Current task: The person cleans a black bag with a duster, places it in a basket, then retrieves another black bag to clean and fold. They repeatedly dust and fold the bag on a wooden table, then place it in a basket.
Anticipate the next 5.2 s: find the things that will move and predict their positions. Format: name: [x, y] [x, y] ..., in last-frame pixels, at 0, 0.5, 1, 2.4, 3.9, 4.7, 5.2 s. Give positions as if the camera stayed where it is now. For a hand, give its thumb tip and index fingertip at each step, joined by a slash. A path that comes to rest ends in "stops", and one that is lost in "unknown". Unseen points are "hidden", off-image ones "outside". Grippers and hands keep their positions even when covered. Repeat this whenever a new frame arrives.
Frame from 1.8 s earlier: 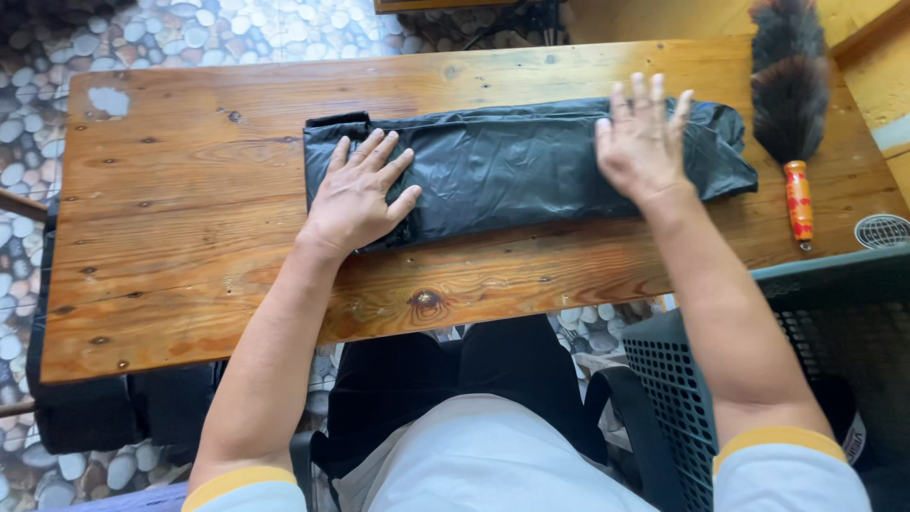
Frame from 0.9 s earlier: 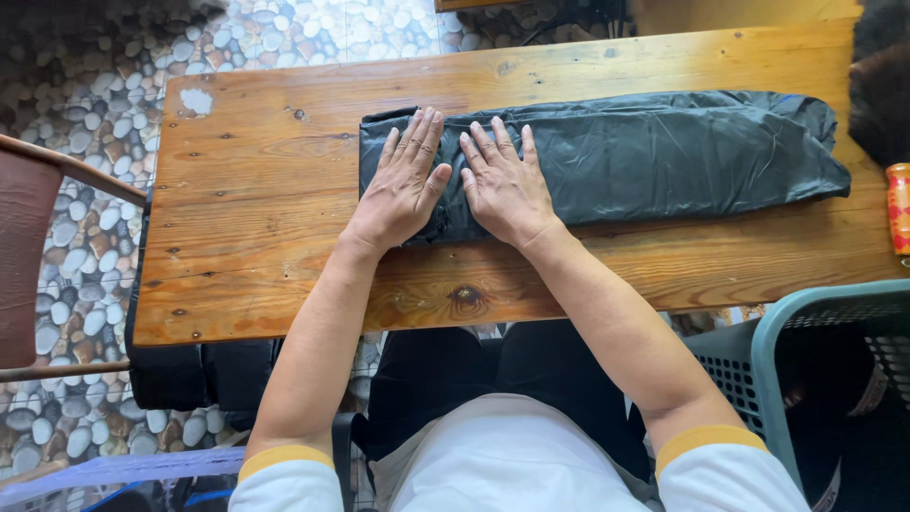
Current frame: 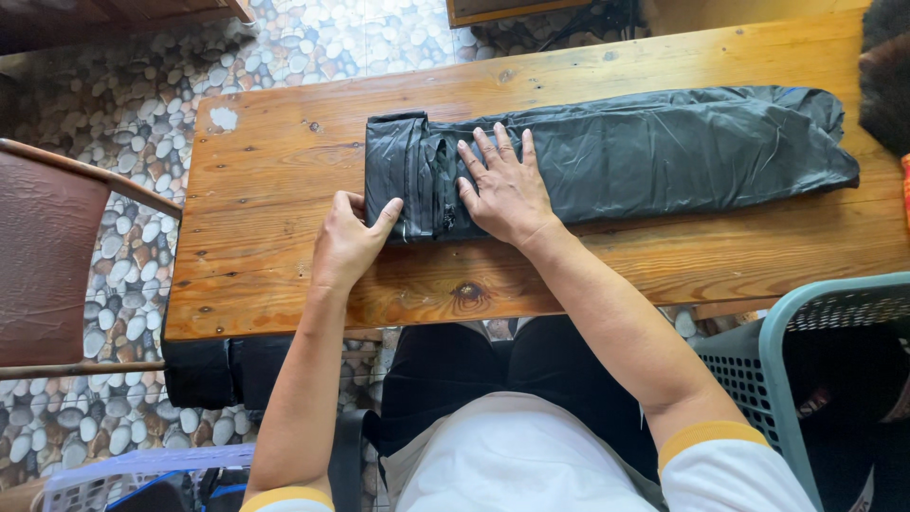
black folded bag: [609, 159] [607, 158] [607, 158] [635, 155] [615, 157] [604, 163] [600, 161]
left hand: [400, 205]/[366, 208] [406, 195]/[380, 188] [447, 206]/[412, 190] [485, 231]/[456, 166] [502, 164]/[500, 118] [501, 180]/[507, 136] [489, 156]/[478, 105]
right hand: [457, 182]/[459, 147] [445, 182]/[462, 144] [453, 183]/[463, 144] [523, 132]/[511, 112] [521, 161]/[514, 120] [477, 137]/[482, 116] [477, 132]/[486, 104]

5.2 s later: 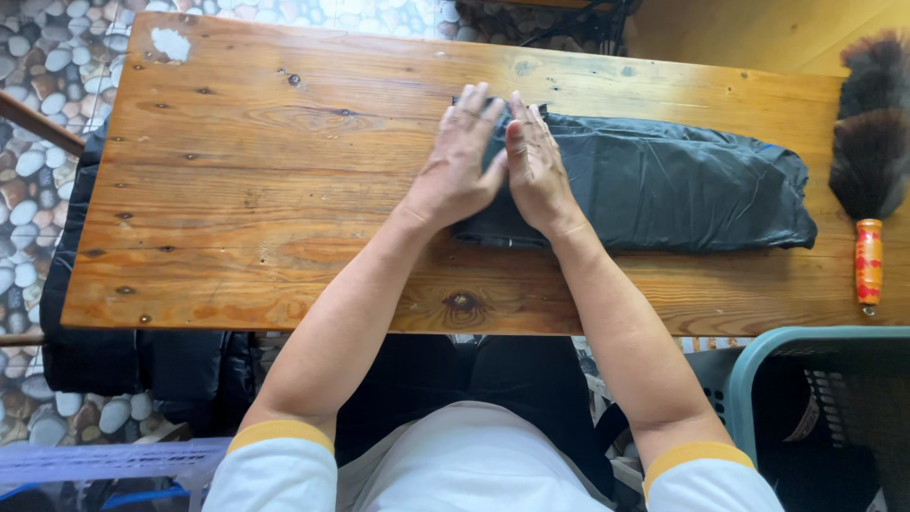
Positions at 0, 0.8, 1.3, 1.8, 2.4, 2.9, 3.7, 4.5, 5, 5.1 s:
black folded bag: [628, 185] [617, 176] [613, 175] [616, 177] [608, 174] [604, 168] [619, 172] [632, 176] stops
left hand: [508, 156]/[504, 96] [488, 129]/[457, 108] [484, 119]/[434, 76] [521, 149]/[500, 116] [513, 149]/[497, 114] [513, 154]/[497, 110] [490, 246]/[487, 205] [522, 182]/[516, 149] [536, 163]/[529, 143] [541, 170]/[543, 130]
right hand: [511, 129]/[511, 97] [502, 130]/[514, 88] [490, 145]/[497, 110] [513, 137]/[521, 94] [517, 179]/[541, 157] [505, 221]/[552, 223] [514, 179]/[512, 146] [528, 166]/[520, 157] [553, 131]/[552, 90] [545, 127]/[546, 78]

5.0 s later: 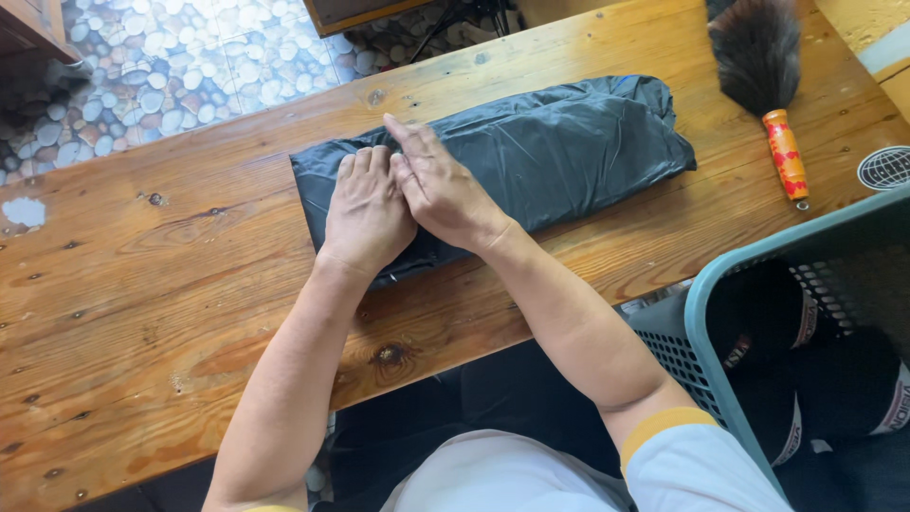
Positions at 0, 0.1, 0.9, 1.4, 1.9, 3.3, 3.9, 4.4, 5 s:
feather duster with orange handle: [761, 68] [761, 68] [761, 68] [761, 68] [761, 68] [761, 68] [755, 46] [512, 241] [681, 109]
left hand: [407, 191]/[397, 172] [412, 197]/[400, 157] [411, 189]/[406, 152] stops
right hand: [398, 160]/[380, 121] [383, 163]/[366, 115] [596, 45]/[549, 50] [675, 56]/[621, 47] [487, 100]/[493, 57] [554, 98]/[559, 76] [770, 110]/[787, 107] [587, 334]/[576, 277] [698, 206]/[711, 155]

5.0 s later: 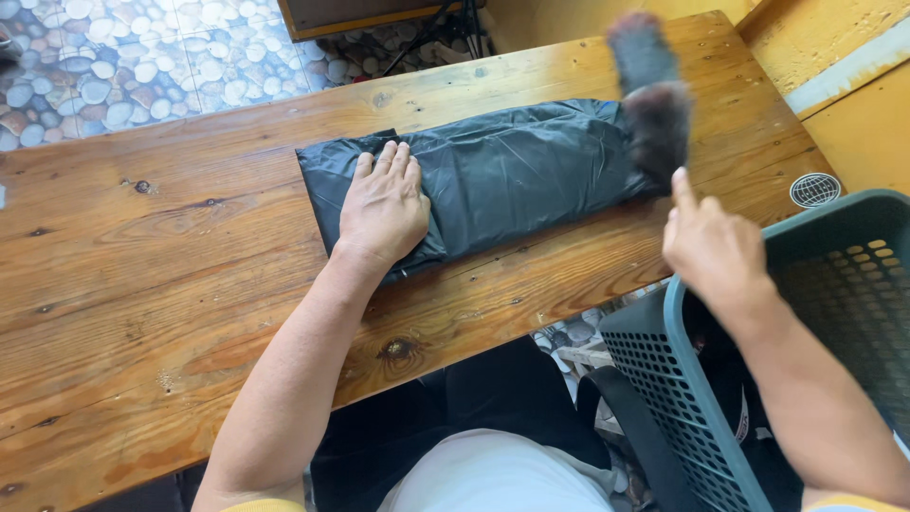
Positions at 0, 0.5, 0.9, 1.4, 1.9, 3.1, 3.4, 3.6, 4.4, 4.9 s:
feather duster with orange handle: [658, 131] [714, 82] stops
left hand: [421, 191]/[414, 155] [420, 190]/[413, 155] [419, 192]/[412, 160] [420, 191]/[413, 158] [407, 190]/[395, 130] [341, 149]/[315, 142] [339, 148]/[298, 114] [422, 180]/[413, 170] [431, 197]/[428, 191] [431, 196]/[426, 191]
right hand: [673, 215]/[682, 172] [714, 130]/[733, 97] [445, 195]/[439, 153] [432, 201]/[427, 163] [421, 216]/[415, 184] [415, 229]/[407, 196] [414, 226]/[407, 192] [415, 224]/[409, 191] [640, 196]/[644, 191] [601, 194]/[595, 202]

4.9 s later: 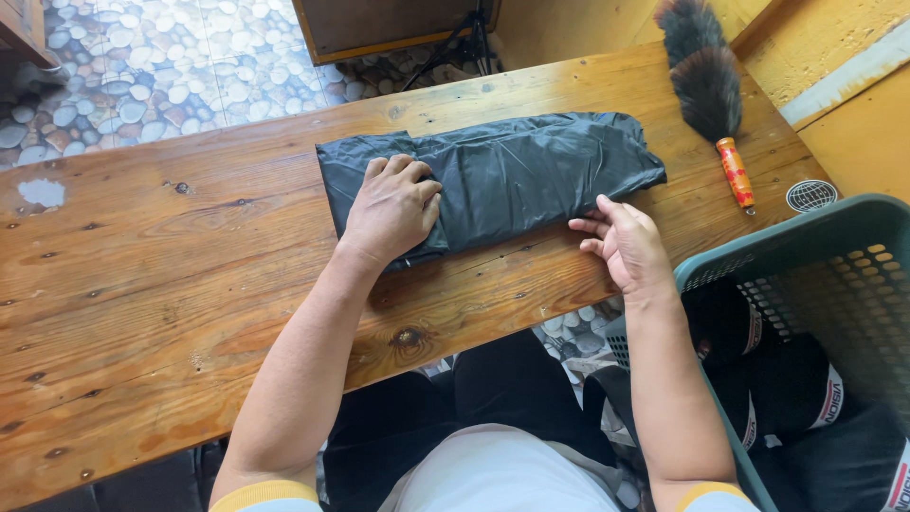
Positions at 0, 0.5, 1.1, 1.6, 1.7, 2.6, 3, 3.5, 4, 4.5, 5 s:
black folded bag: [491, 185] [489, 179] [483, 175] [428, 185] stops
left hand: [440, 199]/[436, 195] [440, 197]/[435, 194] [441, 200]/[434, 196] [439, 204]/[428, 196] [440, 206]/[431, 192] [433, 195]/[416, 183] [422, 180]/[406, 166] [416, 197]/[406, 181] [420, 215]/[397, 175] stops
right hand: [600, 198]/[595, 206] [550, 185]/[560, 189] [544, 198]/[552, 178] [486, 238]/[458, 173] [477, 232]/[449, 170] [434, 270]/[429, 193] [440, 226]/[423, 198] [436, 226]/[420, 194] [436, 218]/[422, 184] [420, 188]/[414, 148] [416, 198]/[408, 152]

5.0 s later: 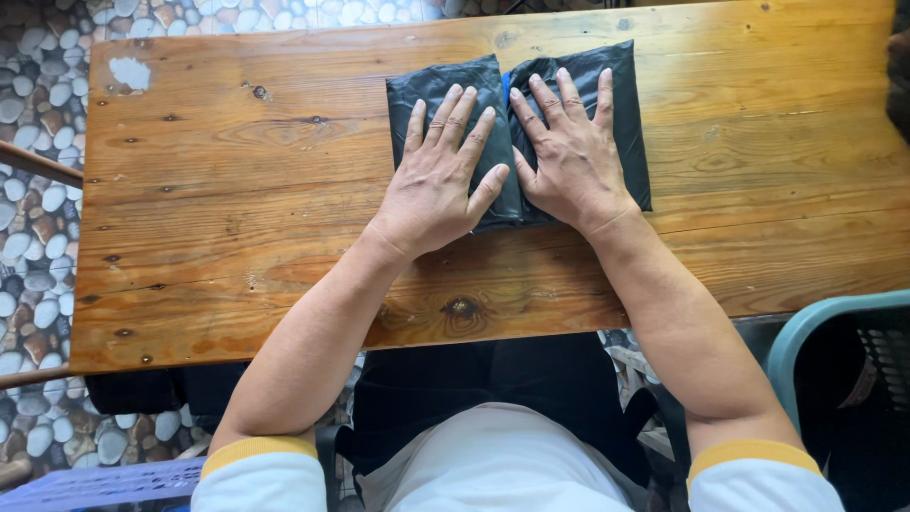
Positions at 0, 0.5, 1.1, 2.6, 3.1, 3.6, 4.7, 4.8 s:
black folded bag: [518, 139] [518, 143] [520, 145] [520, 142] [520, 143] [522, 142] [499, 130] [495, 131]
left hand: [506, 171]/[493, 109] [516, 177]/[503, 115] [517, 179]/[501, 120] [515, 175]/[498, 118] stops
right hand: [506, 149]/[511, 90] [514, 138]/[510, 85] [534, 126]/[558, 72] [515, 134]/[513, 88] [509, 142]/[512, 95] [554, 111]/[578, 56] [496, 196]/[541, 147] [505, 203]/[544, 151]

